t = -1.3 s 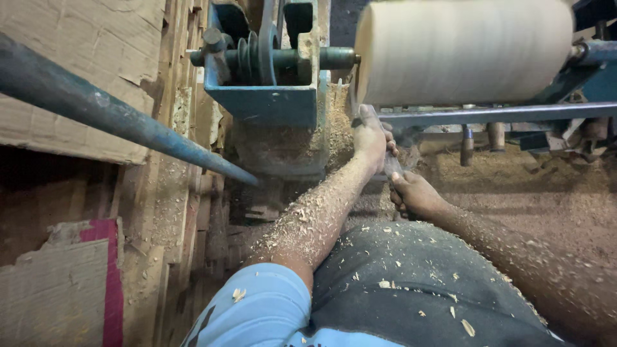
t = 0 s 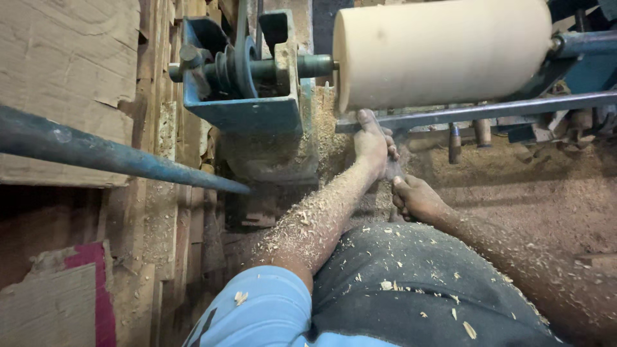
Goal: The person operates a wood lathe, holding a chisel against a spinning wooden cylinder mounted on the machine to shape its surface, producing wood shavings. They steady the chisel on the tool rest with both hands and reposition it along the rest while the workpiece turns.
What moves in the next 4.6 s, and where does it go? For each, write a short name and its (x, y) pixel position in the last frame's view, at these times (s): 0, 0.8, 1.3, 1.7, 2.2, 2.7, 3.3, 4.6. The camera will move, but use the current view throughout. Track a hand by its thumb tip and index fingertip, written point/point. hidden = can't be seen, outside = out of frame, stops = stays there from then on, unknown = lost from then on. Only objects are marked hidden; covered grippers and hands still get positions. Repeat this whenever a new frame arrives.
long metal chisel: (391, 167) (403, 167) (411, 168) (415, 168) (419, 168) (426, 169) (433, 168) (455, 165)
left hand: (361, 110)/(386, 133) (375, 110)/(399, 134) (385, 109)/(408, 134) (392, 108)/(415, 134) (398, 108)/(419, 134) (408, 107)/(427, 134) (419, 105)/(435, 133) (450, 102)/(462, 131)
right hand: (395, 179)/(398, 193) (405, 180)/(405, 194) (413, 180)/(412, 195) (417, 181)/(416, 194) (421, 182)/(419, 196) (427, 181)/(424, 196) (433, 181)/(430, 194) (454, 177)/(447, 189)

